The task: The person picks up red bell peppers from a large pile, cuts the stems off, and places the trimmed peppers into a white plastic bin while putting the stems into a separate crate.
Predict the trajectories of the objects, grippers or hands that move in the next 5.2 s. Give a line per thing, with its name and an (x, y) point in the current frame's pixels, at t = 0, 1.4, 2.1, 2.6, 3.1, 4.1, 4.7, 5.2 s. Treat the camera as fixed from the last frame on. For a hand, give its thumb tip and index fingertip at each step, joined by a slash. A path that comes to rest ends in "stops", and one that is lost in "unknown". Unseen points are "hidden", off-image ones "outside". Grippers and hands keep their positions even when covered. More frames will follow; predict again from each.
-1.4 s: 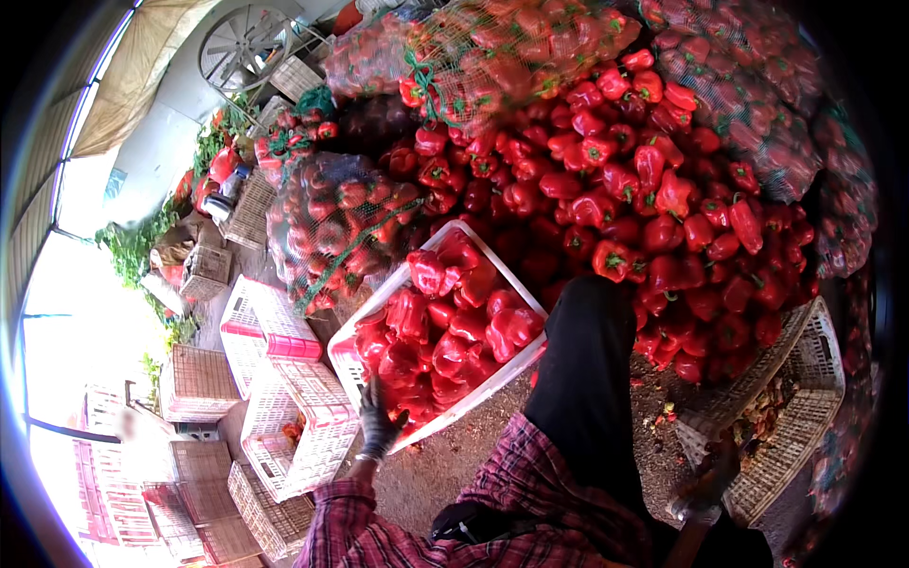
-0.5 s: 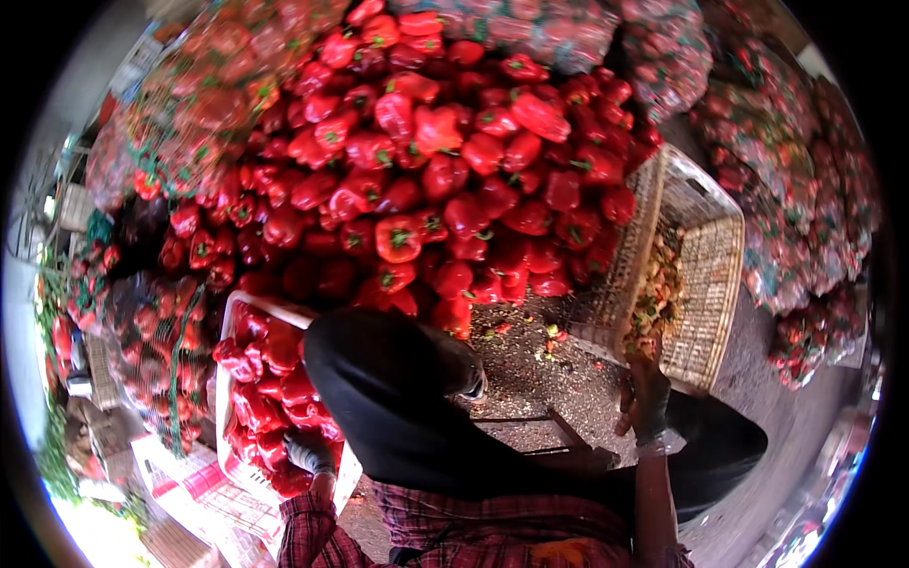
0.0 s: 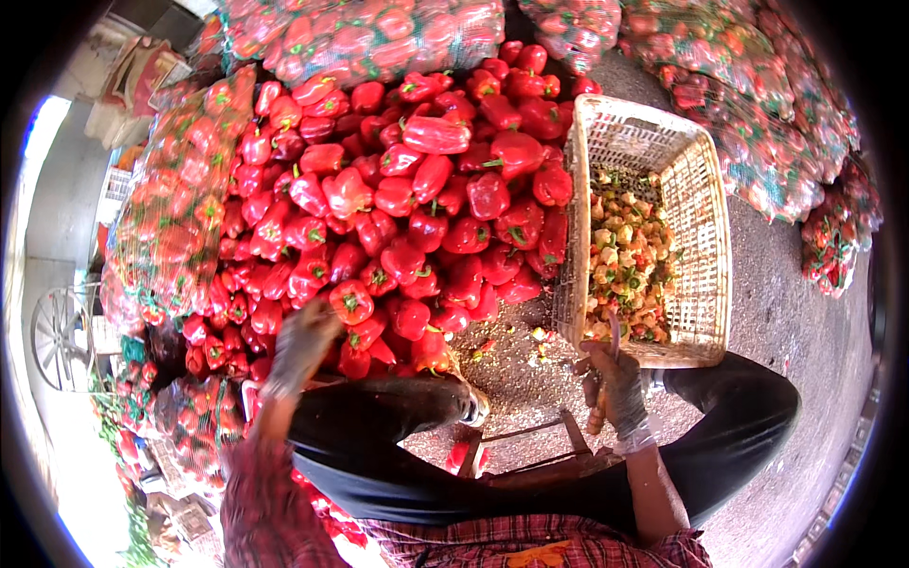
small knife with wooden handle: (609, 362) (547, 363) (598, 368) (618, 351) (566, 372) (636, 364) (652, 337) (493, 314)
red bell pepper: hidden (527, 333) (556, 370) (560, 361) (536, 379) (288, 485) hidden hidden
red bell pepper: hidden hidden hidden hidden hidden hidden (303, 274) (358, 251)
left hand: (335, 316)/(333, 318) (530, 348)/(518, 327) (550, 372)/(550, 368) (524, 352)/(530, 339) (522, 351)/(543, 352) (293, 486)/(278, 488) (314, 287)/(311, 260) (359, 275)/(335, 254)
right hand: (597, 349)/(585, 349) (546, 386)/(552, 362) (582, 362)/(564, 362) (611, 346)/(598, 339) (547, 419)/(543, 392) (650, 327)/(643, 336) (643, 320)/(639, 323) (483, 339)/(482, 296)

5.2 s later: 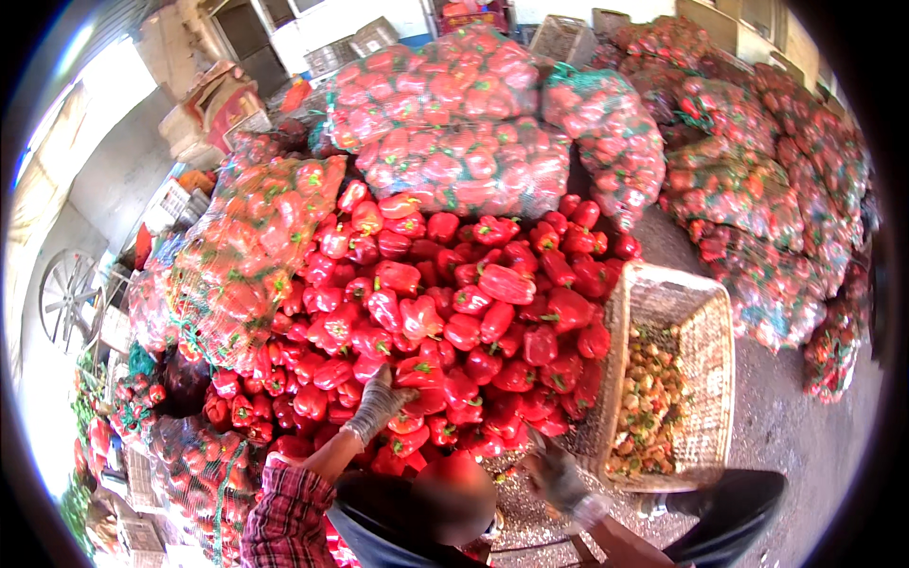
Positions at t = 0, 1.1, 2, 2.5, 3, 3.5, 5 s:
small knife with wooden handle: (537, 444) (621, 481) (638, 477) (606, 490) (633, 483) (649, 487) (649, 484)
red bell pepper: (419, 373) (592, 490) (596, 500) (560, 487) (585, 498) (244, 494) hidden
left hand: (417, 394)/(396, 371) (577, 504)/(580, 479) (554, 515)/(572, 485) (526, 479)/(545, 466) (576, 512)/(582, 481) (259, 518)/(234, 487) (273, 566)/(262, 567)
right hand: (526, 463)/(529, 429) (595, 509)/(603, 473) (629, 497)/(612, 469) (586, 500)/(582, 508) (627, 488)/(607, 487) (666, 450)/(652, 459) (645, 487)/(651, 444)

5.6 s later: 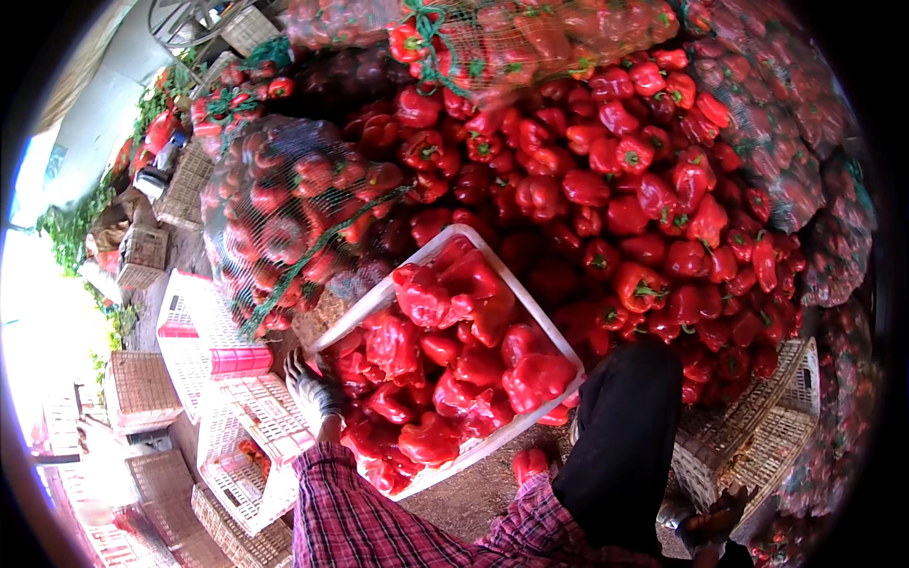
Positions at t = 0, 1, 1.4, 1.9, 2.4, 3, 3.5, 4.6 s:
small knife with wooden handle: (721, 513) (725, 513) (733, 503) (740, 497) (759, 484) (747, 484) (740, 499) (735, 488)
red bell pepper: hidden hidden hidden (546, 417) (776, 441) (751, 478) (714, 491) (717, 488)
left hand: (317, 357)/(297, 352) (486, 312)/(476, 274) (545, 426)/(556, 400) (557, 423)/(539, 398) (756, 484)/(784, 405) (748, 489)/(763, 453) (717, 468)/(720, 455) (706, 494)/(731, 470)
right hand: (748, 489)/(743, 482) (752, 493)/(748, 490) (744, 484)/(746, 481) (746, 486)/(742, 478) (752, 490)/(777, 457) (725, 498)/(755, 476) (733, 506)/(734, 481) (730, 486)/(731, 472)

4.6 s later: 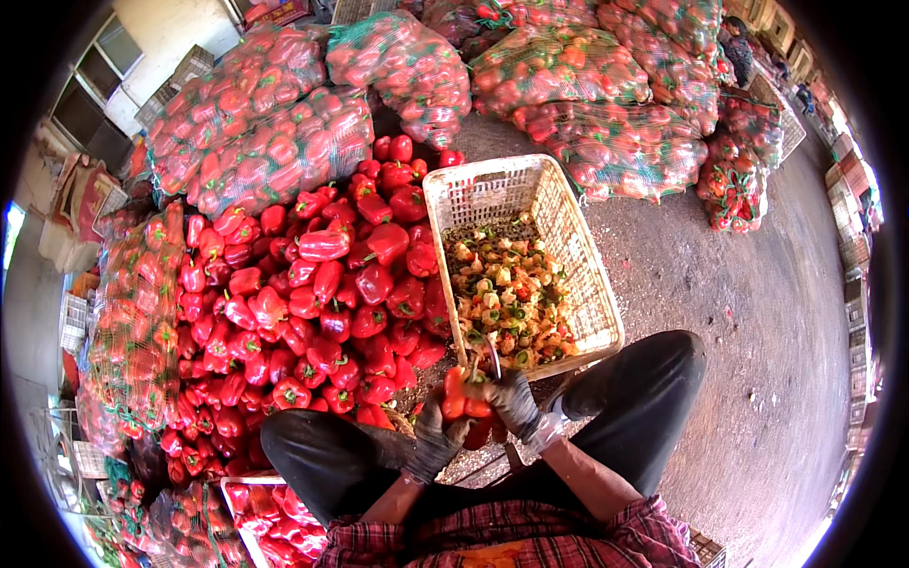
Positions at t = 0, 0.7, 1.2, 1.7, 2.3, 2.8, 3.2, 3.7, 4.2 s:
small knife with wooden handle: (494, 369) (537, 379) (525, 386) (539, 364) (389, 375) (503, 367) (488, 374) (492, 403) (475, 376)
red bell pepper: (466, 403) (219, 533) hidden hidden hidden hidden hidden hidden hidden
red bell pepper: (290, 393) (290, 393) (290, 393) (288, 395) (337, 352) (429, 370) (456, 392) (454, 397) (449, 367)
left hand: (469, 415)/(449, 384) (239, 544)/(207, 541) (335, 560)/(306, 548) (321, 394)/(277, 388) (355, 381)/(308, 313) (432, 381)/(410, 332) (455, 399)/(438, 377) (412, 397)/(430, 373) (465, 411)/(431, 358)
right hand: (469, 389)/(471, 370) (533, 339)/(524, 341) (514, 357)/(508, 357) (521, 356)/(520, 354) (396, 387)/(390, 324) (504, 352)/(483, 356) (464, 401)/(465, 384) (491, 394)/(474, 391) (469, 382)/(462, 379)

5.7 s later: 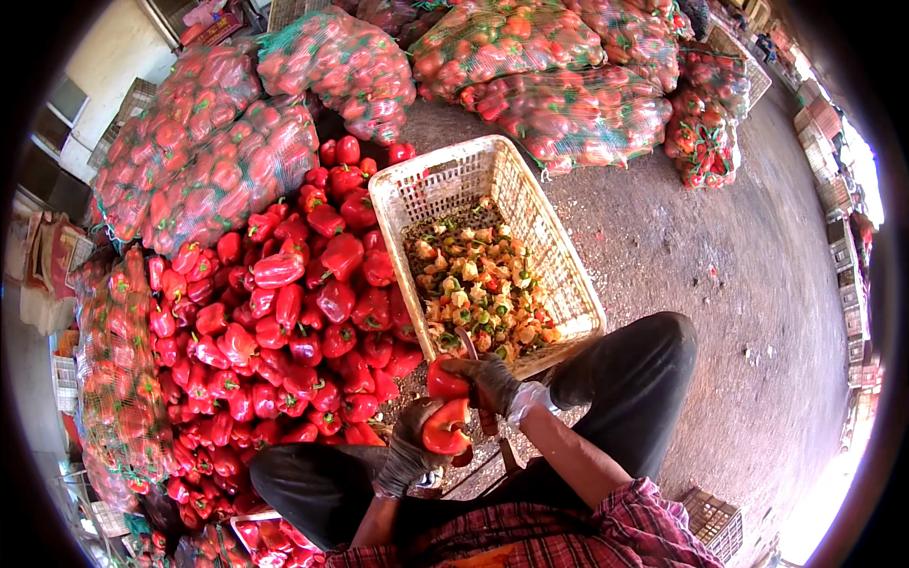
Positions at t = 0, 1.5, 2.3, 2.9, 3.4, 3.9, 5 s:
small knife with wooden handle: (473, 362) (508, 347) (370, 408) (447, 414) (506, 401) (398, 441) hidden
red bell pepper: (447, 409) (417, 406) outside hidden hidden hidden hidden
red bell pepper: hidden hidden (214, 469) (214, 469) (225, 451) (220, 447) hidden
left hand: (460, 439)/(442, 402) (395, 417)/(401, 405) outside outside (243, 449)/(220, 455) (233, 451)/(212, 435) (473, 364)/(454, 330)
right hand: (447, 361)/(447, 363) (478, 339)/(477, 339) (352, 430)/(338, 396) (428, 426)/(435, 409) (486, 390)/(488, 397) (378, 434)/(369, 414) (438, 410)/(436, 368)

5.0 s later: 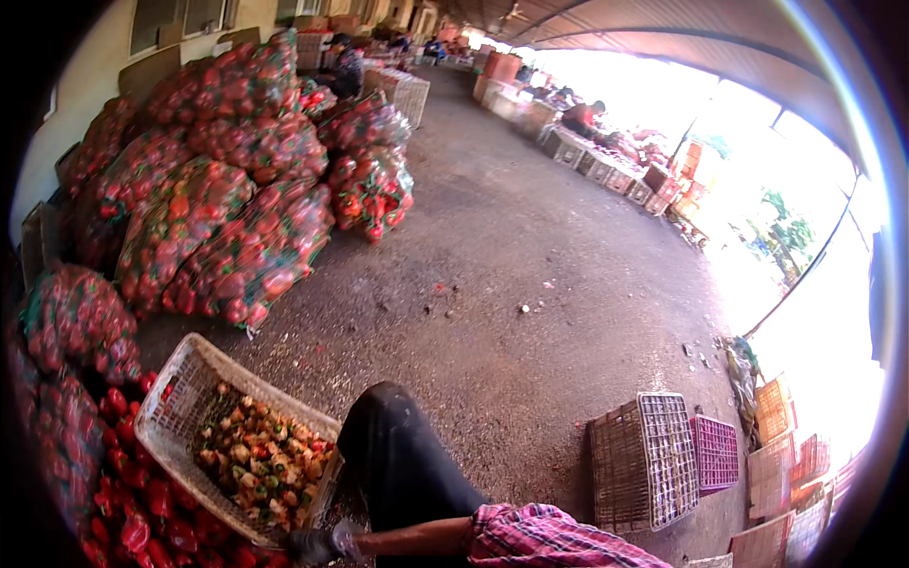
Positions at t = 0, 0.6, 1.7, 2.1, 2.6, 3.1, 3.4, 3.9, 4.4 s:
small knife with wooden handle: hidden (283, 514) (285, 537) (290, 532) (285, 514) (306, 468) (276, 539) outside (269, 551)
red bell pepper: hidden (276, 561) (283, 556) (273, 557) (274, 558) outside outside outside hidden
left hand: (268, 525)/(243, 510) outside/(253, 565) (326, 565)/(270, 555) outside/(271, 557) outside outside outside unknown
right hand: (284, 567)/(261, 542) (286, 542)/(272, 533) (288, 565)/(293, 560) (285, 540)/(283, 545) (276, 530)/(273, 514) (296, 477)/(292, 481) (287, 550)/(276, 547) outside (269, 567)/(257, 553)

